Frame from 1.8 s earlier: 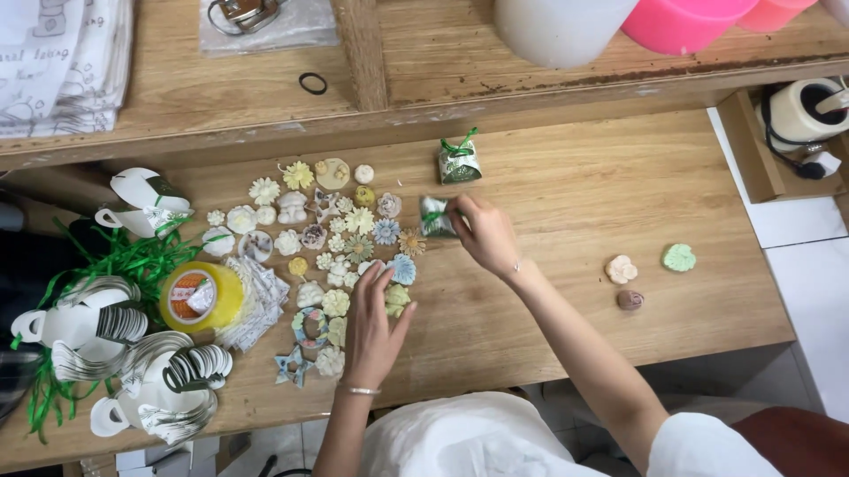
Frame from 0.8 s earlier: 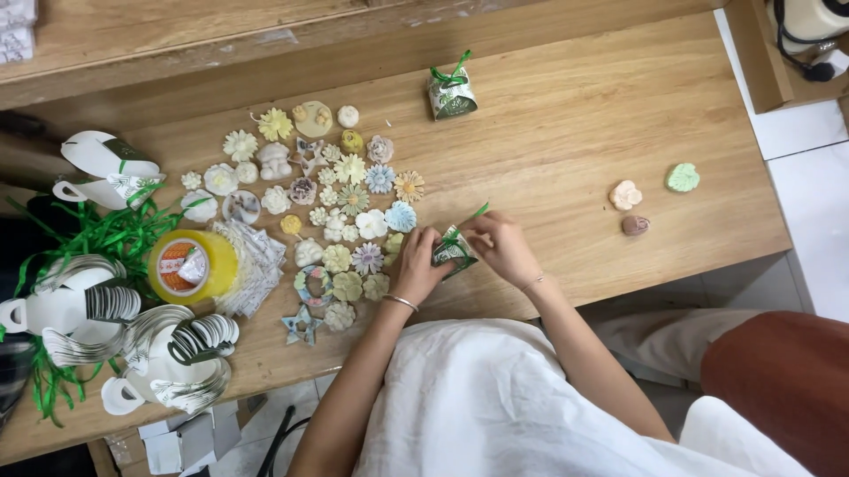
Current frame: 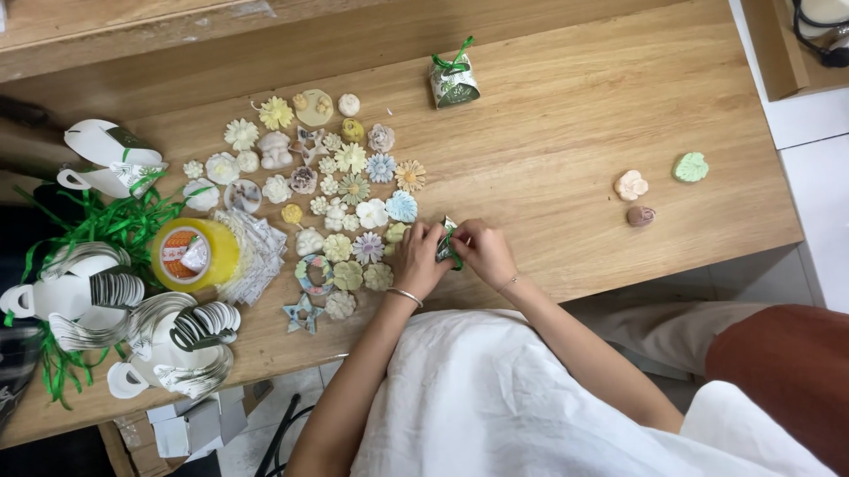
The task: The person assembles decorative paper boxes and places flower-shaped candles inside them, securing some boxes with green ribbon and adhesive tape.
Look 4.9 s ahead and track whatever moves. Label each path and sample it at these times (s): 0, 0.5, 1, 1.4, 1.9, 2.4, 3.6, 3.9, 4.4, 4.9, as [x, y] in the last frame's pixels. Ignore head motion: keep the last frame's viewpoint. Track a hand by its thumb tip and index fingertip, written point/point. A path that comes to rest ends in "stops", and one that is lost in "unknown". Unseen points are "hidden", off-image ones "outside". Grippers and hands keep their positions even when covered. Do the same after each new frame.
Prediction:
green and white folding paper box: [448, 244] [446, 240] [447, 234] [450, 236] [444, 237] [440, 223] [431, 237] [434, 221] stops
green ribbon: [452, 246] [449, 248] [454, 225] [452, 225] [449, 224] [436, 205] [337, 239] [339, 269] [254, 279] [20, 199]
left hand: [451, 261]/[442, 238] [446, 235]/[443, 227] [441, 233]/[435, 221] [445, 226]/[440, 220] [443, 222]/[437, 217] [426, 203]/[427, 202] [386, 253]/[396, 241] [333, 277]/[335, 257] [174, 307]/[193, 318] [25, 212]/[10, 214]
right hand: [454, 243]/[457, 242] [450, 239]/[457, 232] [456, 228]/[464, 224] [454, 228]/[459, 228] [463, 229]/[461, 213] [445, 217]/[446, 213] [418, 260]/[417, 213] [381, 268]/[383, 273] [332, 252]/[334, 265] [369, 266]/[366, 273]

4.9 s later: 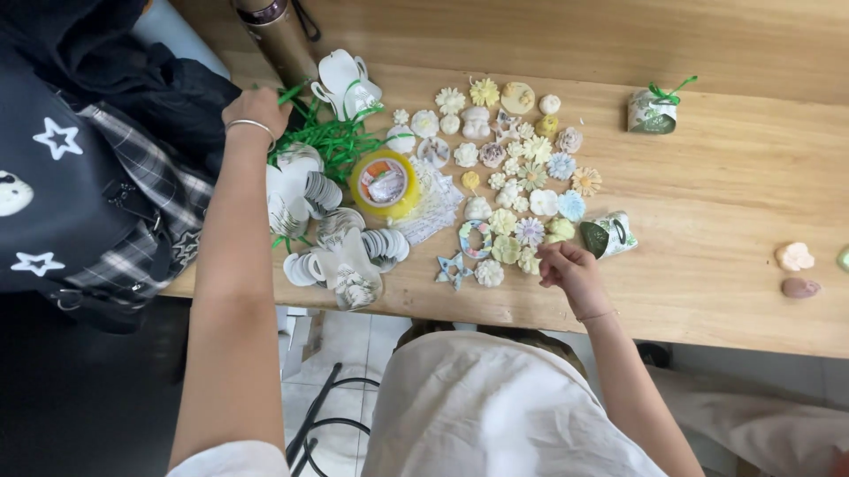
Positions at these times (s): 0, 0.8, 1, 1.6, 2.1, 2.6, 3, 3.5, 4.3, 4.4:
green and white folding paper box: [608, 235] [599, 236] [613, 256] [629, 244] [629, 251] [639, 235] [647, 229] [628, 235] [648, 237] [652, 246]
left hand: [288, 106]/[274, 104] [539, 250]/[523, 227] [586, 241]/[564, 220] [629, 247]/[599, 215] [645, 246]/[592, 227] [664, 239]/[599, 207] [674, 237]/[615, 201] [647, 239]/[595, 206] [643, 246]/[622, 204] [647, 257]/[632, 210]
right hand: [546, 251]/[538, 257] [584, 259]/[627, 230] [619, 279]/[622, 247] [639, 265]/[651, 229] [657, 253]/[662, 247] [666, 241]/[677, 235] [668, 238]/[680, 234] [651, 248]/[668, 242] [697, 222]/[706, 222] [697, 223]/[714, 210]

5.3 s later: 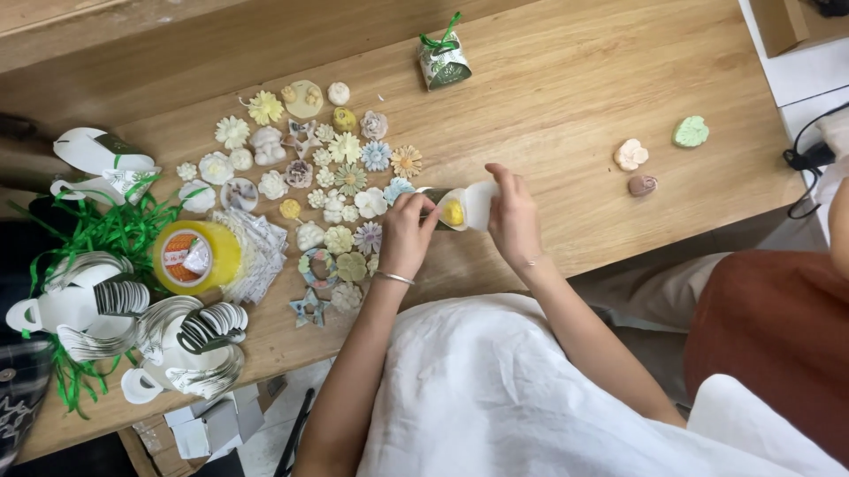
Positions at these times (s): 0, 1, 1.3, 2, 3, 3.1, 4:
green and white folding paper box: [460, 208] [437, 231] [447, 236] [443, 223] [459, 225] stops
yellow flower candle: [452, 212] [443, 245] [447, 238] hidden [451, 221] [451, 218] [414, 219]
small printed plastic bag: hidden hidden hidden hidden [449, 217] [447, 214] [408, 222]
left hand: [438, 211]/[430, 210] [426, 228]/[417, 218] [422, 225]/[414, 224] [427, 223]/[418, 215] [415, 244]/[406, 249] [415, 247]/[405, 249] [397, 208]/[390, 217]
right hand: [500, 198]/[490, 167] [451, 232]/[448, 226] [467, 220]/[461, 215] [450, 223]/[451, 211] [442, 230]/[471, 201] [437, 231]/[462, 211] [407, 233]/[433, 225]

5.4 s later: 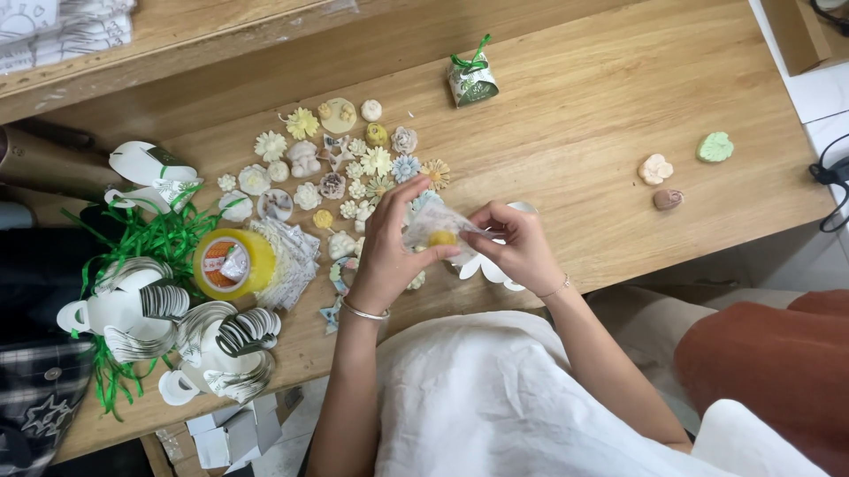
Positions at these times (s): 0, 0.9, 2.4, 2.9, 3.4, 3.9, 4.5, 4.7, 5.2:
yellow flower candle: [442, 240] [413, 248] [306, 309] [343, 276] [344, 275] [369, 270] [371, 273] [365, 270] [378, 251]
small printed plastic bag: [438, 228] [433, 244] [332, 304] [263, 307] [328, 382] [373, 359] [361, 345] [387, 357] [373, 360]
left hand: [458, 248]/[427, 180] [426, 256]/[420, 231] [303, 316]/[297, 295] [242, 322]/[226, 313] [349, 322]/[344, 310] [376, 291]/[374, 298] [373, 289]/[383, 302] [380, 292]/[385, 304] [361, 282]/[377, 295]
right hand: [467, 238]/[471, 229] [456, 264]/[447, 256] [336, 315]/[334, 297] [368, 275]/[366, 272] [365, 279]/[366, 264] [391, 278]/[391, 259] [390, 274]/[387, 257] [380, 275]/[377, 257] [396, 248]/[388, 236]

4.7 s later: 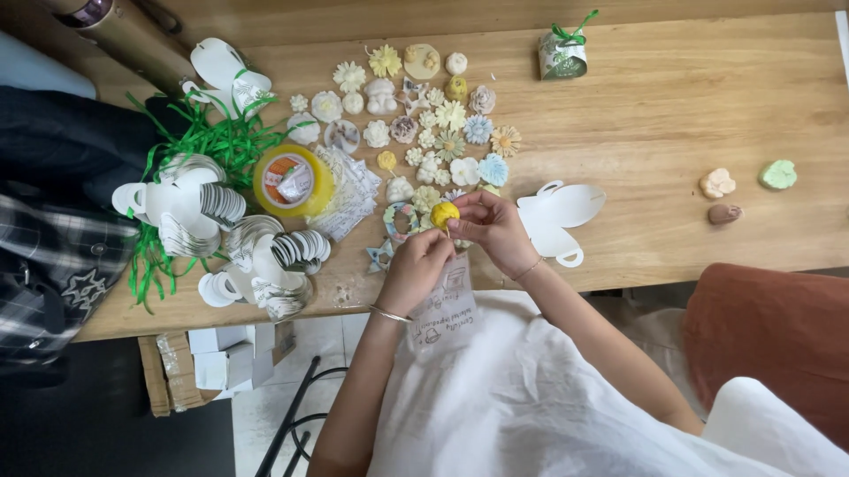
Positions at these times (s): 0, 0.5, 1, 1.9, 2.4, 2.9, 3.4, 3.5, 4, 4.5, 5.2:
yellow flower candle: [444, 215] [456, 201] [439, 186] [389, 179] [386, 178] stops
small printed plastic bag: [443, 305] [432, 303] [384, 335] [343, 323] [372, 220] [503, 214] [523, 234] [520, 237] [462, 236] [392, 218] [345, 188]
yellow adhesive tape roll: [293, 182] [293, 182] [293, 182] [293, 182] [293, 182] [293, 182] [293, 182] [293, 182] [293, 182] [293, 182] [274, 159]
left hand: [450, 241]/[449, 255] [440, 224]/[447, 243] [367, 269]/[384, 290] [320, 282]/[321, 269] [335, 224]/[332, 210] [472, 236]/[464, 217] [511, 197]/[504, 205] [511, 198]/[502, 205] [439, 209]/[431, 211] [341, 201]/[342, 201] [299, 178]/[286, 173]
right hand: [455, 224]/[453, 207] [472, 203]/[464, 191] [450, 192]/[448, 177] [394, 184]/[400, 175] [423, 207]/[405, 195] [552, 199]/[545, 198] [558, 200]/[551, 206] [552, 197]/[546, 205] [493, 190]/[491, 194] [409, 207]/[409, 168] [350, 167]/[341, 155]

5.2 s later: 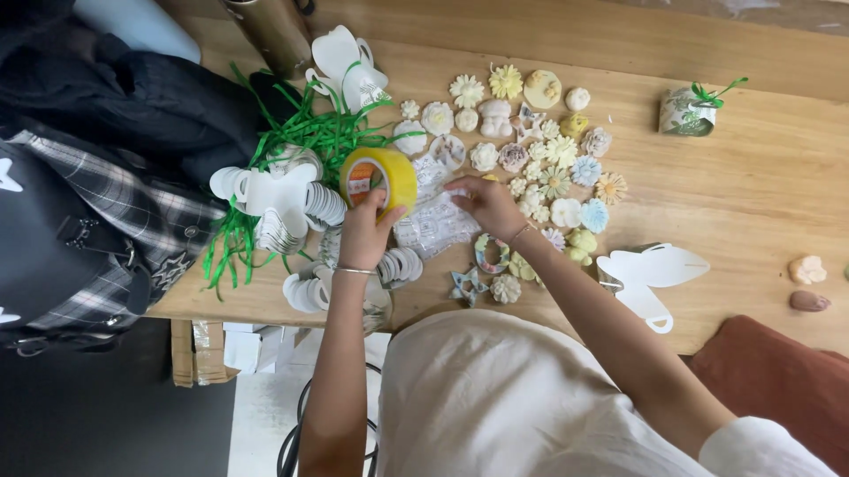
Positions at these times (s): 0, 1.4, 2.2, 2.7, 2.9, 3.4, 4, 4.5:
green and white folding paper box: [647, 278] [648, 293] [459, 284] [379, 337] [326, 314] [345, 289] [335, 288] [388, 297]
left hand: [404, 208]/[390, 199] [574, 311]/[560, 284] [422, 353]/[405, 317] [355, 333]/[350, 326] [372, 344]/[365, 330] [372, 347]/[359, 333] [372, 331]/[348, 308] [403, 321]/[379, 302]
right hand: [452, 202]/[445, 189] [710, 283]/[711, 267] [490, 317]/[473, 283] [373, 347]/[342, 317] [354, 317]/[333, 314] [378, 272]/[377, 264] [372, 283]/[375, 264] [582, 268]/[576, 258]

